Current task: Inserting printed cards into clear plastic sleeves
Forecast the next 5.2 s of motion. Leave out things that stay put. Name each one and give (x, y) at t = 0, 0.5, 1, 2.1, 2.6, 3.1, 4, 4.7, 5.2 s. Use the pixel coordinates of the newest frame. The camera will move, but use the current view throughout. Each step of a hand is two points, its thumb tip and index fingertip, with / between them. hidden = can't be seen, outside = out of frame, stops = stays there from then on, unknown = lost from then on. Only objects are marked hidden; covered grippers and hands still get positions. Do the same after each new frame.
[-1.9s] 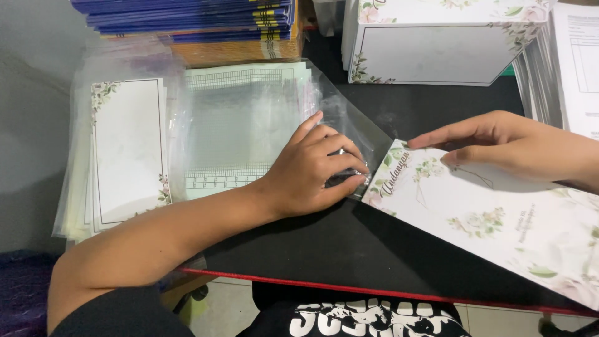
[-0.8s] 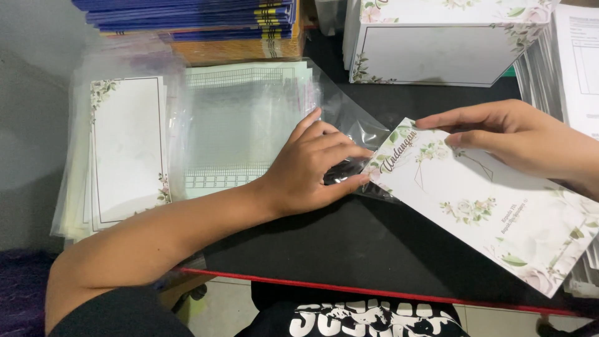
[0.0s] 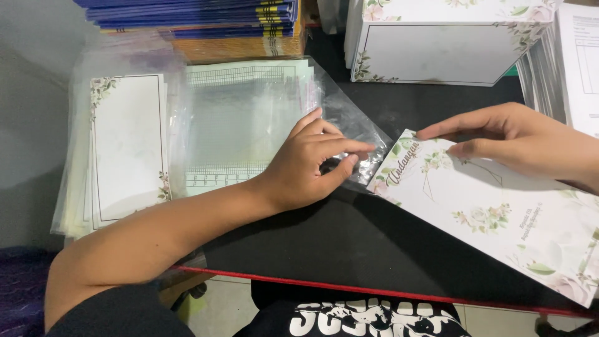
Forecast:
floral invitation card: (487, 213) (467, 199) (465, 194) (456, 189) (462, 175) (469, 182) (470, 179) (470, 159) (475, 163)
left hand: (355, 161)/(373, 150) (357, 172)/(369, 170) (357, 180)/(367, 180) (357, 171)/(371, 166) (364, 175)/(373, 158) (367, 192)/(373, 161) (347, 177)/(350, 174) (351, 170)/(360, 157) (362, 182)/(354, 164)
right hand: (452, 149)/(419, 139) (439, 158)/(412, 147) (438, 155)/(417, 147) (436, 225)/(401, 138) (442, 200)/(408, 134) (458, 208)/(405, 154) (451, 205)/(409, 154) (455, 184)/(420, 141) (483, 186)/(426, 155)

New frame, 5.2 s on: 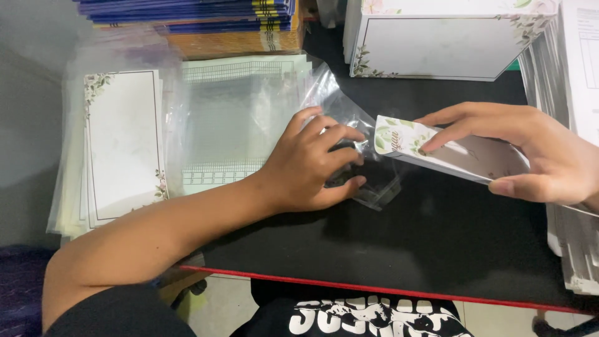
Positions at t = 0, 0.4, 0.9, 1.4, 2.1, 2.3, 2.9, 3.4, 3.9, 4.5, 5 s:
floral invitation card: (477, 161) (480, 162) (486, 196) (476, 190) (453, 169) (455, 168) (451, 169) (450, 169) (450, 156) stops
left hand: (362, 179)/(354, 162) (343, 183)/(338, 178) (347, 186)/(347, 186) (357, 188)/(356, 191) (372, 214)/(379, 148) (371, 202)/(383, 142) (359, 181)/(382, 146) (358, 192)/(383, 148) (362, 180)/(373, 123) stops
right hand: (485, 184)/(427, 153) (487, 179)/(426, 153) (487, 193)/(418, 193) (446, 218)/(405, 167) (433, 199)/(403, 147) (436, 196)/(405, 145) (434, 203)/(403, 145) (433, 204)/(403, 146) (437, 192)/(412, 135) stops

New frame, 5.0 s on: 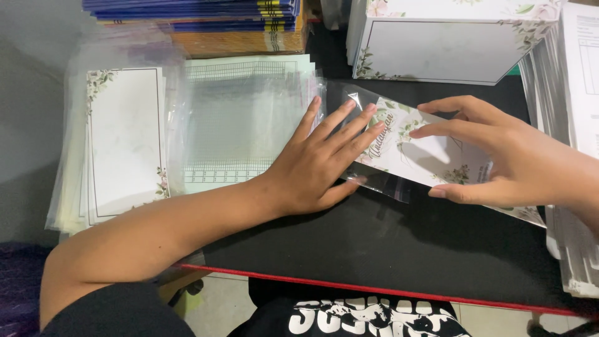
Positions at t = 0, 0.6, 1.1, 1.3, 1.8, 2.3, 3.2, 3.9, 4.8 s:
floral invitation card: (451, 160) (440, 169) (443, 165) (443, 168) (420, 137) (391, 141) (347, 130) (323, 128) (324, 134)
clear plastic sleeve: (344, 134) (349, 142) (346, 138) (348, 140) (338, 125) (351, 133) (349, 135) (337, 139) (342, 153)
left hand: (364, 181)/(380, 127) (363, 176)/(388, 144) (356, 159)/(381, 137) (354, 159)/(383, 143) (349, 149)/(378, 123) (355, 160)/(382, 132) (358, 161)/(384, 135) (366, 169)/(394, 150) (370, 185)/(403, 171)
right hand: (439, 195)/(415, 139) (432, 214)/(407, 140) (449, 146)/(441, 116) (467, 142)/(440, 120) (486, 112)/(451, 92) (459, 135)/(440, 97) (449, 160)/(427, 130) (426, 205)/(396, 165) (426, 203)/(397, 166)

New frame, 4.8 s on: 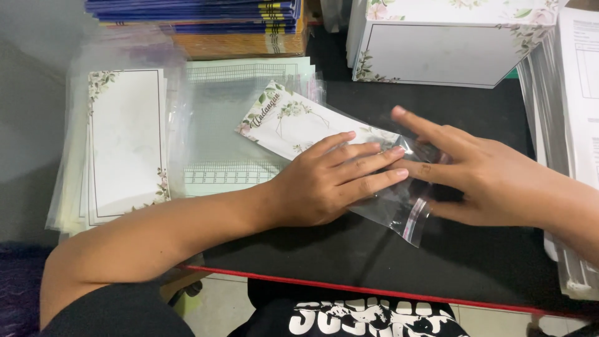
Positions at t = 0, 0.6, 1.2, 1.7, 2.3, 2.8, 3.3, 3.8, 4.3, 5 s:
floral invitation card: (323, 136) (353, 144) (358, 140) (358, 142) (360, 146) (356, 139) (349, 141) (366, 136) (446, 109) (432, 118)
clear plastic sleeve: (342, 154) (372, 173) (366, 147) (364, 145) (366, 148) (362, 141) (352, 141) (368, 138) (441, 104) (428, 113)
left hand: (369, 186)/(401, 173) (381, 213)/(399, 217) (361, 186)/(360, 187) (368, 193)/(372, 165) (368, 197)/(386, 217) (377, 188)/(382, 173) (375, 195)/(370, 183) (365, 166)/(366, 156) (359, 159)/(356, 98) (286, 110)/(353, 129)
right hand: (424, 204)/(396, 168) (424, 190)/(409, 160) (441, 167)/(414, 168) (439, 160)/(429, 124) (449, 155)/(474, 144) (431, 174)/(429, 142) (420, 172)/(403, 152) (463, 144)/(446, 141) (547, 69)/(540, 59) (512, 83)/(500, 75)

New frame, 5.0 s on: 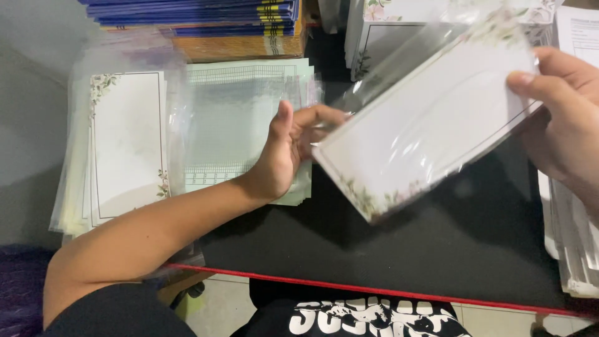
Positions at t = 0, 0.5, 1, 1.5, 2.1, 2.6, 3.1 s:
floral invitation card: (431, 117) (392, 209) (395, 198) (401, 191) (403, 194) (412, 193) (421, 182)
clear plastic sleeve: (427, 112) (386, 207) (390, 198) (395, 191) (396, 194) (404, 193) (414, 182)
left hand: (284, 111)/(351, 128) (363, 153)/(375, 124) (358, 147)/(357, 135) (355, 144)/(358, 128) (354, 143)/(357, 129) (359, 142)/(357, 129) (374, 126)/(363, 129)
right hand: (509, 82)/(498, 74) (432, 153)/(410, 146) (438, 140)/(437, 160) (444, 129)/(443, 154) (443, 129)/(442, 153) (447, 121)/(436, 133) (463, 105)/(464, 137)

